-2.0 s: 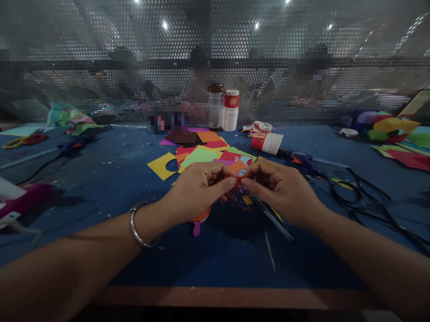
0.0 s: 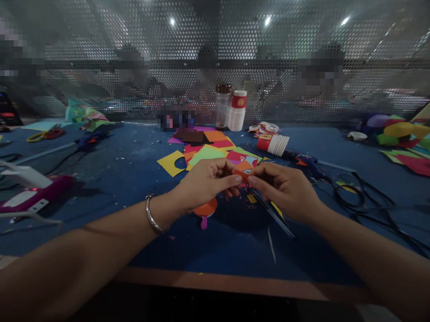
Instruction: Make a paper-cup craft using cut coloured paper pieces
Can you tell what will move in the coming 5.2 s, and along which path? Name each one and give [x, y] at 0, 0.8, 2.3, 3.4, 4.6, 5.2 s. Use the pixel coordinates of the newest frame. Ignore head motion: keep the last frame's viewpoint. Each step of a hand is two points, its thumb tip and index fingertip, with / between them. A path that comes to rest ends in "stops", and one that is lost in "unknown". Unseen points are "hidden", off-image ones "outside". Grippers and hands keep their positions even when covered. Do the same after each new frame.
small orange paper piece: [242, 176] [228, 156] [219, 158] [224, 160] [233, 173] [232, 173]
dark-handled scissors: hidden [273, 182] [268, 172] [261, 174] [255, 179] [256, 180]
left hand: [244, 181]/[239, 179] [222, 160]/[219, 158] [216, 165]/[216, 157] [224, 169]/[222, 163] [240, 182]/[228, 167] [236, 182]/[225, 167]
right hand: [246, 179]/[246, 186] [271, 176]/[275, 182] [261, 168]/[276, 176] [257, 166]/[266, 183] [251, 173]/[259, 190] [250, 172]/[261, 189]

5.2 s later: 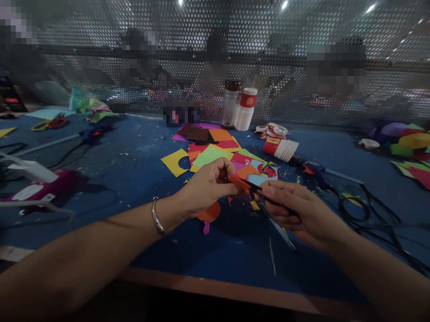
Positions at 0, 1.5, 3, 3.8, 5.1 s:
small orange paper piece: [239, 183] [238, 183] [243, 189] [235, 173] [241, 178]
dark-handled scissors: [264, 194] [262, 193] [264, 194] [269, 189] [269, 185]
left hand: [243, 193]/[232, 176] [243, 194]/[232, 176] [248, 203]/[238, 182] [241, 183]/[235, 175] [246, 185]/[248, 183]
right hand: [260, 188]/[268, 203] [259, 188]/[269, 203] [262, 188]/[264, 206] [267, 184]/[267, 201] [267, 179]/[268, 197]

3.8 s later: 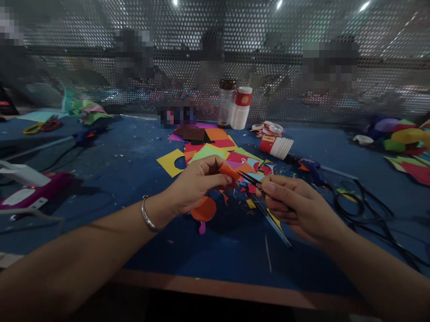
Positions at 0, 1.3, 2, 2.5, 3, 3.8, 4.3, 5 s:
left hand: [235, 182]/[229, 174] [240, 184]/[242, 182] [232, 178]/[235, 168] [221, 180]/[225, 164] [225, 176]/[221, 162] [225, 177]/[222, 163] [233, 182]/[226, 167] [230, 179]/[225, 169]

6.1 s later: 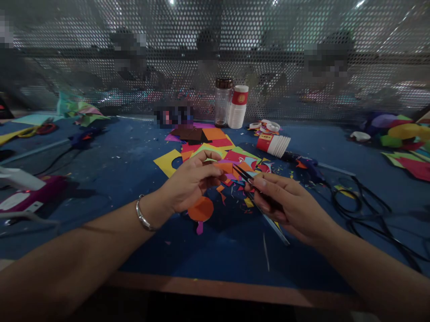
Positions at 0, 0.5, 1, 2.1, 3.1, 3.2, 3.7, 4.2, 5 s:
small orange paper piece: [225, 167] [223, 168] [224, 169] [230, 180] [230, 180] [230, 180] [231, 183] [231, 187] [233, 189]
dark-handled scissors: [254, 183] [254, 184] [255, 187] [252, 191] [252, 190] [252, 188] [250, 191] [249, 193] [247, 194]
left hand: [224, 173]/[219, 160] [221, 174]/[217, 161] [223, 176]/[218, 162] [228, 187]/[229, 165] [229, 187]/[225, 165] [228, 187]/[226, 165] [229, 189]/[227, 168] [229, 193]/[228, 171] [229, 196]/[232, 170]
right hand: [250, 178]/[251, 193] [252, 178]/[251, 196] [251, 179]/[251, 199] [248, 185]/[250, 205] [247, 186]/[253, 206] [246, 185]/[253, 206] [245, 186]/[251, 206] [244, 191]/[250, 208] [240, 192]/[251, 208]

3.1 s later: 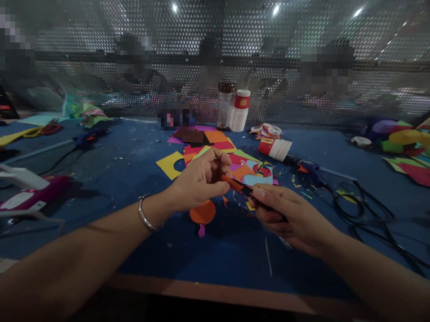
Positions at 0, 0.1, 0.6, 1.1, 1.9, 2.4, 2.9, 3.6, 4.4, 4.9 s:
small orange paper piece: [232, 182] [233, 182] [234, 185] [234, 189] [235, 192] [235, 192] [229, 185] [231, 187] [238, 188] [238, 187]
dark-handled scissors: [255, 192] [255, 191] [253, 193] [251, 196] [250, 196] [248, 197] [266, 176] [261, 188] hidden hidden
left hand: [232, 190]/[228, 167] [231, 189]/[229, 168] [232, 192]/[229, 170] [231, 195]/[231, 173] [232, 199]/[235, 173] [233, 200]/[234, 175] [227, 189]/[225, 167] [228, 190]/[229, 168] [242, 188]/[237, 185] [245, 193]/[240, 183]
right hand: [250, 189]/[256, 209] [249, 188]/[256, 209] [248, 189]/[254, 209] [247, 193]/[253, 211] [243, 194]/[253, 211] [242, 194]/[252, 211] [258, 178]/[268, 191] [257, 186]/[262, 183] [244, 198]/[241, 193] [249, 195]/[245, 197]

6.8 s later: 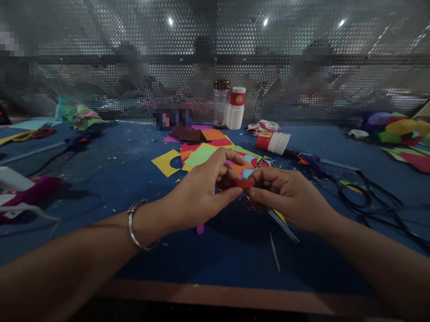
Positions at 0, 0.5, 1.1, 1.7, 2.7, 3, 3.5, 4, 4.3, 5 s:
small orange paper piece: [245, 184] [245, 182] [244, 182] [242, 182] [245, 183] [245, 179] [244, 181] [245, 183] [242, 175] [230, 168]
left hand: [243, 192]/[243, 168] [246, 182]/[233, 163] [249, 180]/[235, 171] [248, 181]/[241, 182] [242, 183]/[245, 188] [245, 185]/[248, 179] [242, 184]/[245, 187] [249, 183]/[241, 186] [251, 184]/[244, 180] [231, 163]/[228, 161]
right hand: [246, 192]/[251, 196] [248, 188]/[250, 191] [251, 189]/[250, 194] [250, 188]/[248, 192] [248, 184]/[247, 186] [248, 186]/[249, 191] [244, 189]/[248, 197] [247, 187]/[248, 194] [248, 181]/[249, 189] [274, 185]/[278, 189]

